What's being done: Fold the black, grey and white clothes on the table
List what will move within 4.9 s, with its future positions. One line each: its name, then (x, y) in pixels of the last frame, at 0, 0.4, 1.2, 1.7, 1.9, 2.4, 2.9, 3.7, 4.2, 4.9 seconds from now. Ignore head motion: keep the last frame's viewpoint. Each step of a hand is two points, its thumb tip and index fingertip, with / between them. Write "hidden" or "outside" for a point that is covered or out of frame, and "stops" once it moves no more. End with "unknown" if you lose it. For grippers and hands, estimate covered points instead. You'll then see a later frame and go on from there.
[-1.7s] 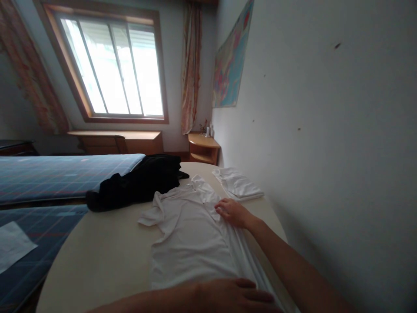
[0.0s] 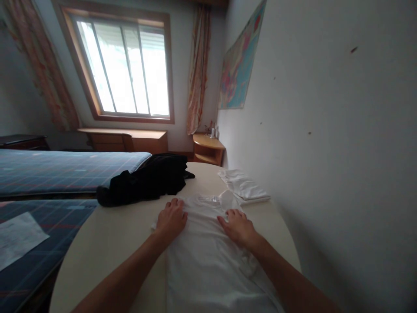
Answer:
white T-shirt: (208, 256) (205, 250) (202, 241) (199, 238) (198, 239) (198, 239) stops
left hand: (184, 212)/(183, 205) (159, 203)/(166, 200) (165, 204)/(164, 204) (157, 197)/(157, 196) (164, 204)/(161, 202) (170, 200)/(170, 196) (167, 199)/(167, 194) (170, 201)/(171, 191) (158, 202)/(152, 191) (145, 209)/(148, 209)
right hand: (219, 218)/(226, 215) (208, 207)/(217, 198) (188, 191)/(193, 193) (195, 185)/(195, 182) (190, 191)/(189, 186) (176, 200)/(171, 194) (179, 200)/(177, 199) (176, 198)/(172, 192) (178, 197)/(175, 190) (173, 210)/(172, 196)

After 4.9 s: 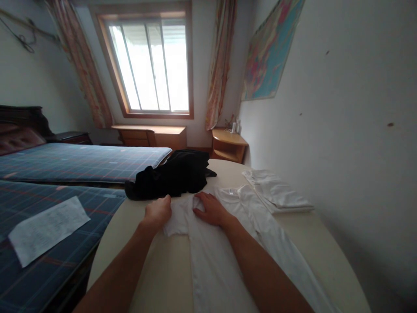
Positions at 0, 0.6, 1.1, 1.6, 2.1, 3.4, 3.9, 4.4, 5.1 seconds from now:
left hand: (167, 207)/(170, 207) (166, 205)/(164, 203) (179, 200)/(179, 196) (200, 199)/(200, 199) (198, 240)/(192, 231) (197, 233)/(200, 231) (193, 226)/(191, 221) (187, 236)/(189, 234) (195, 229)/(185, 235)
right hand: (195, 210)/(194, 196) (193, 210)/(193, 196) (198, 201)/(201, 191) (207, 188)/(207, 197) (208, 219)/(214, 219) (219, 211)/(216, 211) (218, 213)/(220, 213) (198, 197)/(200, 198) (193, 193)/(194, 195)

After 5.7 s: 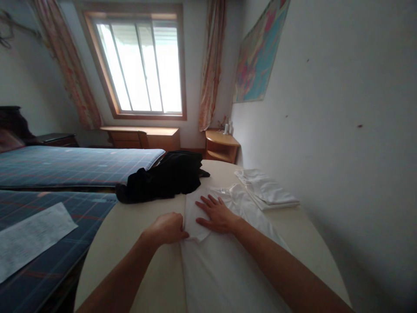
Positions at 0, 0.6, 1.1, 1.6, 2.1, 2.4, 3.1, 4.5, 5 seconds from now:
white T-shirt: (225, 250) (224, 248) (224, 247) (225, 247) (228, 247) (230, 246) (246, 249) (234, 238) (228, 230)
left hand: (187, 234)/(179, 236) (189, 224)/(190, 214) (188, 224)/(193, 205) (193, 228)/(207, 207) (199, 224)/(209, 218) (201, 223)/(210, 219) (226, 237)/(230, 218) (218, 234)/(217, 220) (210, 221)/(213, 211)
right hand: (196, 221)/(195, 203) (214, 199)/(219, 188) (211, 194)/(211, 191) (196, 198)/(201, 194) (203, 200)/(201, 191) (204, 197)/(200, 198) (225, 202)/(219, 192) (215, 193)/(218, 186) (205, 184)/(207, 174)

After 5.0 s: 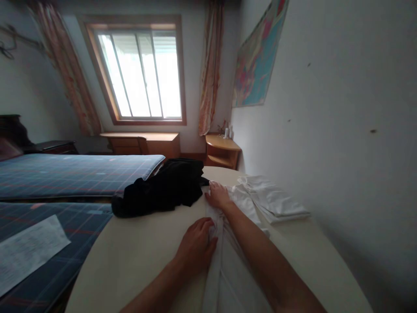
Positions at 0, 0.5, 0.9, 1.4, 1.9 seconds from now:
left hand: (213, 239)/(216, 226) (215, 241)/(214, 222) (210, 242)/(211, 223) (213, 238)/(213, 223) (205, 244)/(204, 233)
right hand: (206, 194)/(209, 182) (203, 187)/(205, 182) (216, 200)/(223, 193) (217, 192)/(223, 185) (225, 201)/(226, 194)

